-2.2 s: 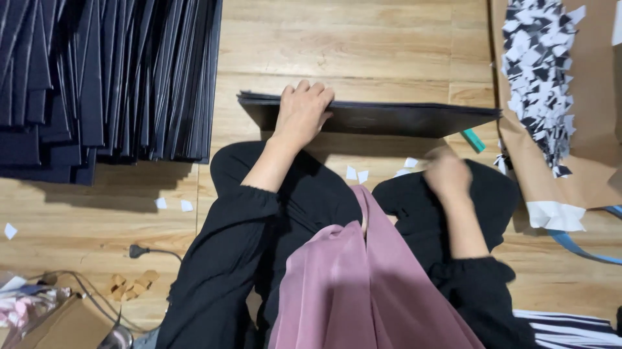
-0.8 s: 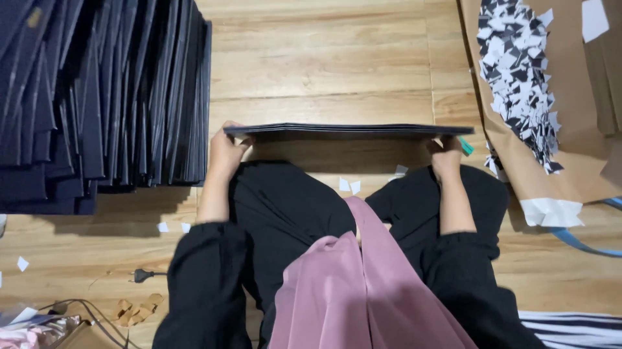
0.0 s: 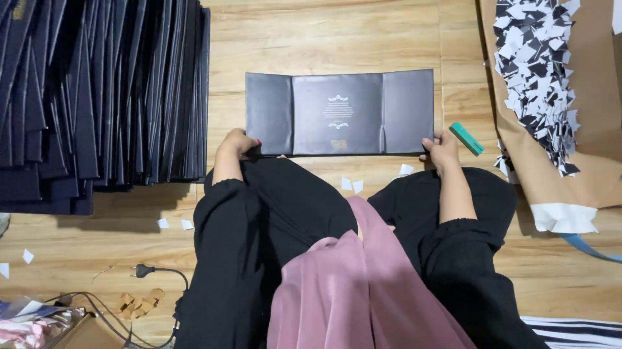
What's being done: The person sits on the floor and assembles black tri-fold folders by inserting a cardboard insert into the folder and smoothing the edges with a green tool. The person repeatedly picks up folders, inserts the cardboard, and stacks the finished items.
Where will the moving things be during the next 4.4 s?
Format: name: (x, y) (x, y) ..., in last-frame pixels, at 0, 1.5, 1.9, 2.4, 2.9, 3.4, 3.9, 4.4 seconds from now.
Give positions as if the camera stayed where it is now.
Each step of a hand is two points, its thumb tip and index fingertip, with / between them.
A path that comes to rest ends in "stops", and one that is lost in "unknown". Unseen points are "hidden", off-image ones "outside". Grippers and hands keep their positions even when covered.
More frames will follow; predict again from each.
stack of black tri-fold folders: (339, 113) (341, 96) stops
left hand: (259, 142)/(250, 137) (275, 142)/(282, 127) (279, 145)/(283, 127) (51, 108)/outside outside outside outside outside
right hand: (424, 138)/(430, 133) (398, 146)/(387, 134) (393, 144)/(385, 120) (388, 148)/(391, 125) (382, 149)/(387, 125) (381, 149)/(386, 125) (376, 145)/(383, 126) (372, 145)/(378, 127)

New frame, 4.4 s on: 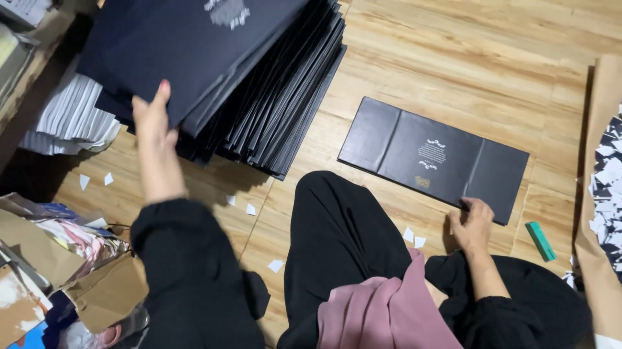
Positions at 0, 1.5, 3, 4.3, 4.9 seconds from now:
green smoothing tool: (540, 241) (540, 241) (540, 241) (522, 190) (483, 208)
stack of black tri-fold folders: (199, 44) (441, 185) (463, 145) (423, 143) (423, 143)
left hand: (165, 77)/(149, 80) (360, 153)/(351, 128) (377, 105)/(369, 107) (461, 193)/(464, 168) (460, 194)/(462, 170)
right hand: (451, 212)/(463, 199) (527, 225)/(546, 218) (601, 210)/(606, 205) (519, 203)/(528, 189) (485, 221)/(487, 210)

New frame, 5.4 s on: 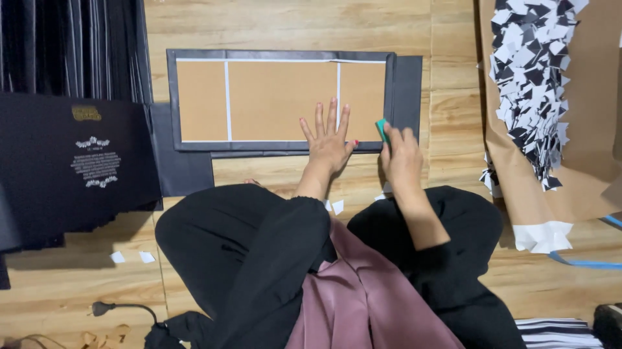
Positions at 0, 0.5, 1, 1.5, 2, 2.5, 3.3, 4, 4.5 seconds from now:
green smoothing tool: (383, 131) (358, 144) (358, 146) (365, 150) (363, 147) (273, 137) (345, 50) (344, 38) (346, 75)
left hand: (356, 138)/(348, 106) (349, 135)/(348, 106) (349, 135)/(348, 106) (350, 135)/(349, 107) (345, 135)/(347, 107) (263, 139)/(243, 98) (291, 140)/(252, 101) stops
right hand: (384, 147)/(384, 129) (362, 166)/(361, 148) (360, 169)/(361, 147) (364, 168)/(365, 147) (366, 167)/(365, 149) (289, 156)/(283, 145) (353, 63)/(347, 45) (351, 45)/(345, 38) (356, 72)/(353, 65)

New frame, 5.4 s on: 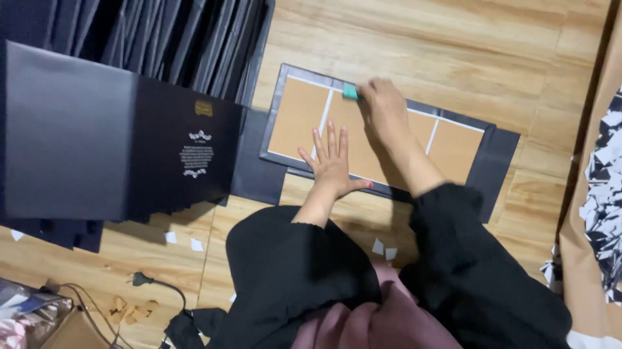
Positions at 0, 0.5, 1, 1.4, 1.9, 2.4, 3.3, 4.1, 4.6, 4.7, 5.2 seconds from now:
green smoothing tool: (351, 92) (337, 98) (319, 125) (363, 131) (452, 108) (465, 194) (478, 217) hidden hidden hidden (461, 229)
black tri-fold folder: (160, 147) (160, 147) (160, 147) (160, 147) (160, 147) (160, 147) (160, 147) (164, 152) (205, 151) (277, 198) (338, 157)
left hand: (371, 186)/(342, 129) (370, 186)/(343, 131) (365, 185)/(345, 136) (369, 189)/(342, 130) (369, 187)/(341, 129) (367, 191)/(344, 133) (349, 209)/(329, 175) (134, 223)/(150, 197) (199, 197)/(167, 182) (303, 229)/(313, 223) (337, 182)/(322, 158)
right hand: (361, 102)/(359, 96) (346, 104)/(345, 96) (335, 115)/(328, 113) (434, 117)/(438, 109) (440, 113)/(457, 99) (461, 201)/(468, 188) (476, 228)/(490, 219) (467, 223)/(471, 213) (458, 222)/(463, 216) (459, 224)/(464, 218) (455, 216)/(447, 213)

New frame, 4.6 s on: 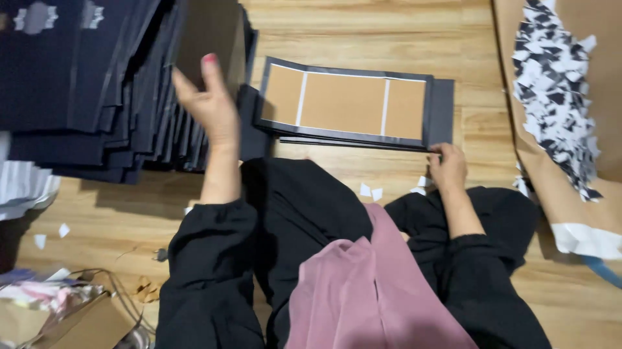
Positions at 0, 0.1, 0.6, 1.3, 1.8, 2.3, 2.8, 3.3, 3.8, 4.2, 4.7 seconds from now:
stack of black tri-fold folders: (442, 112) (442, 112) (442, 112) (442, 112) (442, 112) (442, 112) (442, 112) (442, 112) (442, 112) (442, 112) (365, 155)
stack of black tri-fold folders: (345, 105) (345, 105) (345, 105) (345, 105) (345, 105) (356, 103) (359, 111) (375, 70) (369, 103) stops
black tri-fold folder: (216, 63) (263, 81) (322, 124) (326, 112) (350, 113) (354, 107) (357, 113) (374, 72) hidden hidden hidden
left hand: (213, 61)/(195, 54) (275, 66)/(275, 39) (323, 137)/(308, 123) (256, 107)/(240, 112) (275, 98)/(255, 101) (287, 98)/(266, 104) (285, 106)/(276, 104) (288, 70)/(280, 59) (259, 114)/(254, 95) (291, 105)/(277, 107) (301, 95)/(289, 98)
right hand: (432, 155)/(434, 149) (431, 154)/(433, 147) (425, 146)/(420, 150) (412, 148)/(411, 143) (455, 127)/(460, 127) (430, 123)/(443, 112) (433, 126)/(446, 125) (452, 97)/(466, 84) (491, 128)/(496, 114) (450, 117)/(457, 119) (442, 116)/(451, 118)

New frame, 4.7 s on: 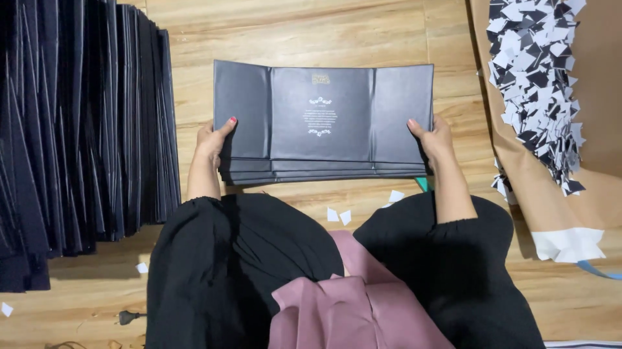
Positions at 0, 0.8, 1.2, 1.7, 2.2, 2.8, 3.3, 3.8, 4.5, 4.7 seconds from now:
stack of black tri-fold folders: (325, 177) (316, 136) (310, 132) (308, 135) (308, 137) (307, 138) (301, 159) (293, 167) (310, 138) (310, 131)
stack of black tri-fold folders: (322, 114) (314, 159) (307, 158) (307, 153) (309, 149) (307, 150) (299, 175) (293, 184) (310, 158) (311, 142)
black tri-fold folder: hidden hidden hidden (309, 162) (316, 193) (307, 184) (432, 158) (499, 97) (312, 167) (309, 174)
left hand: (237, 117)/(226, 119) (205, 156)/(190, 138) (295, 142)/(288, 124) (295, 140)/(293, 131) (292, 125)/(292, 120) (289, 130)/(292, 122) (262, 139)/(292, 138) (257, 128)/(285, 127) (288, 133)/(291, 130) (286, 128)/(289, 129)
right hand: (406, 119)/(417, 117) (418, 135)/(461, 99) (332, 173)/(330, 145) (322, 172)/(325, 143) (335, 197)/(326, 179) (320, 181)/(312, 164) (452, 175)/(422, 155) (494, 149)/(485, 139) (337, 167)/(335, 142) (340, 171)/(337, 151)

